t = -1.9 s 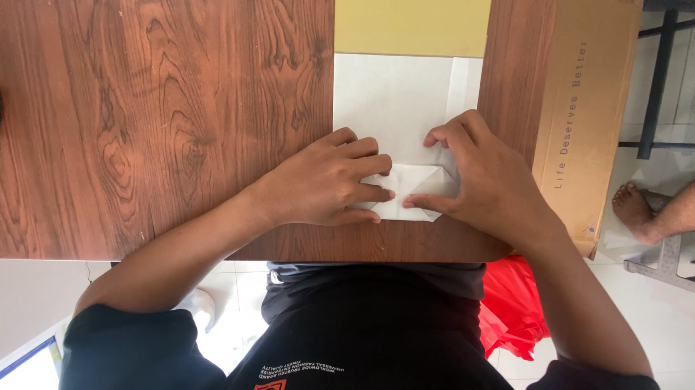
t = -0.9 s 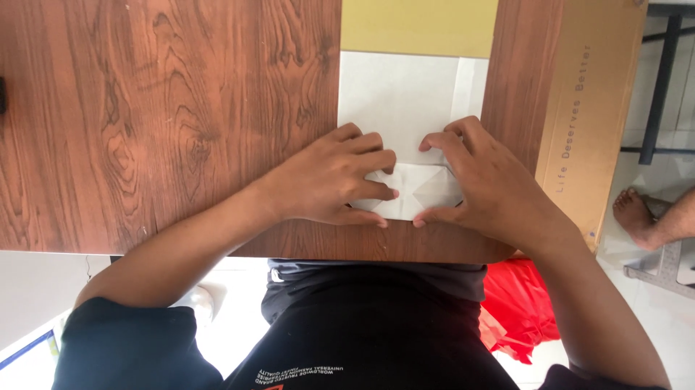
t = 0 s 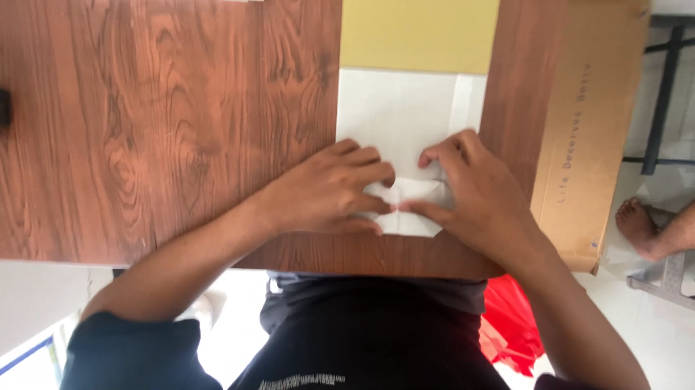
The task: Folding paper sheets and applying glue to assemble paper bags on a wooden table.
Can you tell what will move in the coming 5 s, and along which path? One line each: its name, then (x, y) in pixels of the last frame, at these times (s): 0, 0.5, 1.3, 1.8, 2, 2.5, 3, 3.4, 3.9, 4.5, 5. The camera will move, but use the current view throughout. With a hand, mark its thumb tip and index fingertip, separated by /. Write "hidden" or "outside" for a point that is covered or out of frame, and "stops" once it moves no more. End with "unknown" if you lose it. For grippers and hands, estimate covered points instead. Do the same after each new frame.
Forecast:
white paper bag: (408, 149) (411, 145) (408, 145) (406, 154) (408, 152) (392, 217) (411, 274) (347, 278) (266, 246) (314, 225) (618, 80)
yellow cardboard template: (416, 60) (416, 60) (416, 60) (416, 60) (416, 60) (372, 125) (376, 172) (243, 203) (92, 245) (107, 213) (285, 145)
left hand: (383, 229)/(388, 205) (369, 238)/(389, 206) (387, 209)/(408, 177) (388, 260)/(387, 237) (390, 265)/(388, 238) (386, 311)/(398, 300) outside (233, 356)/(225, 285) (110, 341)/(70, 293) (83, 285)/(99, 240) (237, 139)/(198, 102)
right hand: (403, 207)/(427, 162) (413, 228)/(425, 173) (399, 213)/(423, 182) (407, 241)/(414, 242) (413, 251)/(417, 245) (451, 243)/(471, 220) (430, 303)/(435, 256) (391, 358)/(388, 314) (376, 299)/(393, 313) (432, 270)/(439, 276) (644, 206)/(649, 152)

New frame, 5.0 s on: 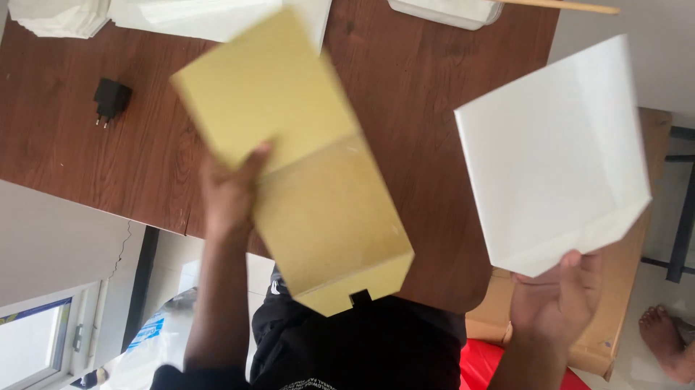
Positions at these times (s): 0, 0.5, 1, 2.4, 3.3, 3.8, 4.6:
white paper bag: (556, 157) (460, 149) (285, 140) outside outside stops
yellow cardboard template: (304, 168) (341, 166) (386, 169) stops
bundle of folded white printed papers: outside outside outside outside outside outside (207, 65)
left hand: (266, 146)/(249, 121) (349, 272)/(354, 233) (202, 267)/(212, 245) outside outside outside (145, 98)/(128, 75)
right hand: (572, 259)/(585, 219) (443, 274)/(470, 224) (298, 220)/(305, 216) unknown

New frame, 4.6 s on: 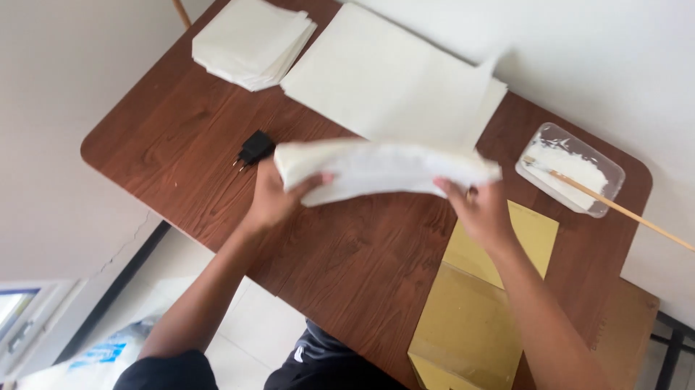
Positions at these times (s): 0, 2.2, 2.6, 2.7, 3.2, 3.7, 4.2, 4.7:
bundle of folded white printed papers: (386, 168) hidden outside outside (378, 70) (407, 70) (427, 131) (427, 131)
single white paper sheet: hidden (451, 299) (328, 263) (328, 263) (328, 263) (328, 263) (328, 263) (305, 282)
left hand: (332, 178)/(322, 154) (409, 308)/(419, 282) (437, 173)/(435, 132) (444, 171)/(444, 134) (443, 169)/(431, 145) (443, 166)/(436, 137) (226, 214)/(210, 226) (291, 319)/(293, 327)

